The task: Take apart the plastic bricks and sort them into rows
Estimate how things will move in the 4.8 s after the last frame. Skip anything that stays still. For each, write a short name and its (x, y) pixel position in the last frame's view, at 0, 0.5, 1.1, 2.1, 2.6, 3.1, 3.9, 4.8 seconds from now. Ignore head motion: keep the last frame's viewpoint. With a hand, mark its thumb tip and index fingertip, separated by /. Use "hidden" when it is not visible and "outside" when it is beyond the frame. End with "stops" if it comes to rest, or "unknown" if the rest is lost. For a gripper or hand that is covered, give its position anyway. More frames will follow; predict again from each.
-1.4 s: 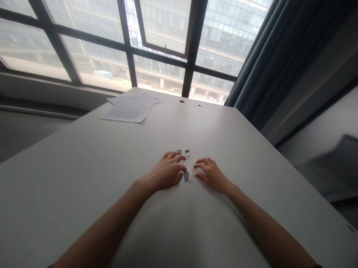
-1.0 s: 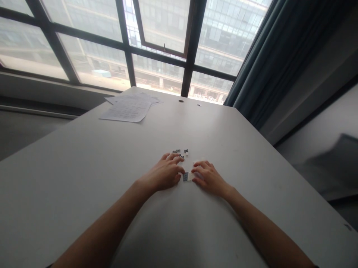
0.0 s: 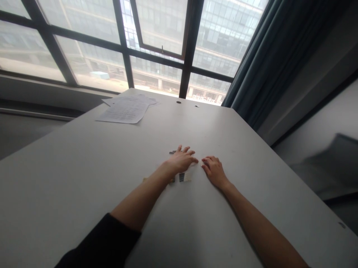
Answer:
smooth white tile: (195, 164) (191, 175) (186, 192) stops
smooth white tile: (201, 163) (201, 163) (189, 187) (186, 186) stops
left hand: (189, 163)/(198, 163) (191, 164)/(193, 161) (184, 196)/(187, 186) (180, 201)/(185, 197) (180, 201)/(186, 196) (171, 172)/(173, 168) (166, 155)/(169, 157) (162, 153)/(160, 153)
right hand: (203, 165)/(202, 161) (203, 164)/(202, 161) (192, 195)/(190, 187) (193, 198)/(188, 193) (193, 198)/(188, 193) (197, 185)/(192, 177) (180, 156)/(179, 155) (176, 151)/(173, 149)

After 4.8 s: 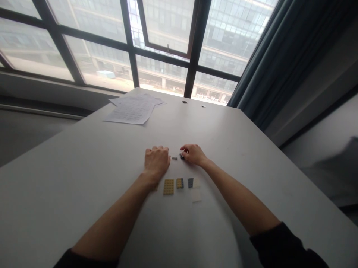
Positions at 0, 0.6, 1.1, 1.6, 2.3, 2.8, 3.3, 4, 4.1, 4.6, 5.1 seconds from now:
small grey plate: (181, 157) (181, 157) (181, 157) (181, 157) (181, 157) hidden hidden (193, 174) stops
left hand: (170, 155)/(167, 155) (177, 157)/(172, 158) (173, 154)/(169, 155) (175, 158)/(174, 157) (174, 158)/(175, 151) (176, 156)/(175, 156) (190, 174)/(192, 173) (191, 171)/(191, 173) (191, 171)/(191, 174) (190, 169)/(192, 170) (177, 161)/(182, 158)
right hand: (183, 153)/(180, 150) (180, 156)/(180, 155) (176, 157)/(179, 156) (181, 156)/(177, 155) (185, 157)/(183, 155) (191, 163)/(188, 160) (198, 174)/(195, 170) (196, 174)/(195, 174) (196, 174)/(196, 175) (197, 173)/(197, 174) (200, 160)/(195, 156)

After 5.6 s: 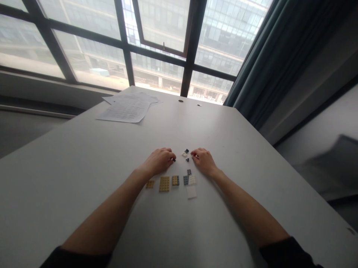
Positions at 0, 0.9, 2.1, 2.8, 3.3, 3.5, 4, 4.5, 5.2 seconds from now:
small dark grey piece: (175, 159) hidden (178, 168) (178, 172) stops
small dark grey piece: (187, 160) (186, 159) (181, 168) (181, 172) stops
left hand: (172, 160)/(176, 160) (174, 163)/(176, 164) (175, 164)/(178, 168) (174, 168)/(179, 171) (175, 168)/(178, 171) (176, 169)/(178, 171) (177, 170)/(177, 172) (177, 170)/(176, 172) (176, 156)/(172, 159)
right hand: (193, 156)/(190, 155) (187, 160)/(183, 161) (184, 167)/(183, 168) (184, 169)/(183, 170) (184, 171)/(183, 171) (184, 171)/(183, 172) (184, 171)/(183, 172) (184, 171)/(183, 172) (188, 156)/(183, 150)

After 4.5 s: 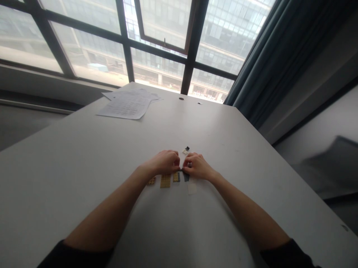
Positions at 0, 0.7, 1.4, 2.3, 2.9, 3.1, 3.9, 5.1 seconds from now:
small black square brick: (187, 148) (187, 148) (187, 148) (187, 148) (187, 148) (187, 148) (187, 148) (194, 155)
small white plate: (185, 152) (185, 152) (188, 160) (194, 168) stops
small white brick: hidden hidden hidden (194, 156) (195, 154) (201, 158) (198, 197) (197, 198)
left hand: (177, 167)/(177, 169) (177, 153)/(173, 156) (176, 156)/(172, 159) stops
right hand: (184, 168)/(183, 170) (188, 153)/(184, 148) (190, 163)/(188, 160) (196, 167)/(195, 167) (197, 155)/(195, 153) (203, 159)/(202, 159) (202, 199)/(202, 198) (195, 154)/(193, 157)

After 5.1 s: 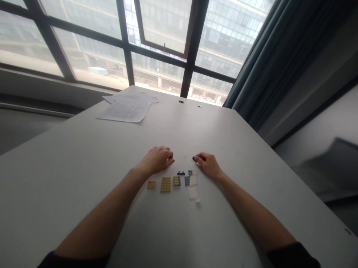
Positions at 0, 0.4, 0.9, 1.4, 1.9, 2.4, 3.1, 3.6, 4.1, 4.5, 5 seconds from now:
small grey plate: (190, 173) (190, 173) (190, 173) (190, 173) (190, 173) (190, 173) (190, 173) (190, 173) (203, 171) (213, 169) (235, 173)
small black square brick: (194, 159) (202, 167) (202, 167) (200, 164) (189, 163) (189, 163) (189, 163) (189, 163) (190, 163) (196, 160) (229, 167)
small white plate: (195, 172) (195, 172) (195, 172) (195, 172) (195, 172) (195, 172) (194, 172) (236, 167) stops
left hand: (174, 159)/(170, 163) (174, 160)/(169, 163) (173, 160)/(170, 163) (174, 160)/(169, 163) (173, 160)/(169, 163) (170, 156)/(169, 156) (177, 183)/(179, 171) (180, 171)/(181, 164) (174, 167)/(190, 167) (187, 166)/(198, 166) (226, 175)/(227, 174)
right hand: (196, 157)/(194, 160) (203, 165)/(203, 168) (205, 168)/(202, 167) (201, 163)/(199, 163) (193, 163)/(188, 161) (216, 175)/(212, 172) (194, 182)/(193, 170) (240, 172)/(235, 166) (187, 182)/(188, 175) (212, 179)/(211, 172) (235, 180)/(233, 175)

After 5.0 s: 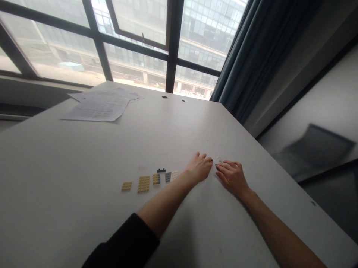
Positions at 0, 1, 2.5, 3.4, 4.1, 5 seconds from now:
grey and white studded plate: (170, 176) (170, 176) (220, 174) stops
smooth white tile: (173, 192) (173, 192) hidden (174, 189) hidden (224, 188)
smooth white tile: (173, 186) (173, 186) hidden (173, 184) (225, 184) (223, 183)
small dark grey piece: (164, 170) (164, 170) (212, 168) stops
left hand: (209, 168)/(211, 167) (162, 179)/(165, 175) (216, 181)/(209, 171) (161, 203)/(164, 179) (222, 198)/(215, 174) (158, 223)/(156, 183)
right hand: (217, 172)/(216, 167) (181, 190)/(183, 177) (220, 186)/(219, 177) (168, 211)/(171, 189) (225, 198)/(225, 187) (177, 235)/(176, 201)

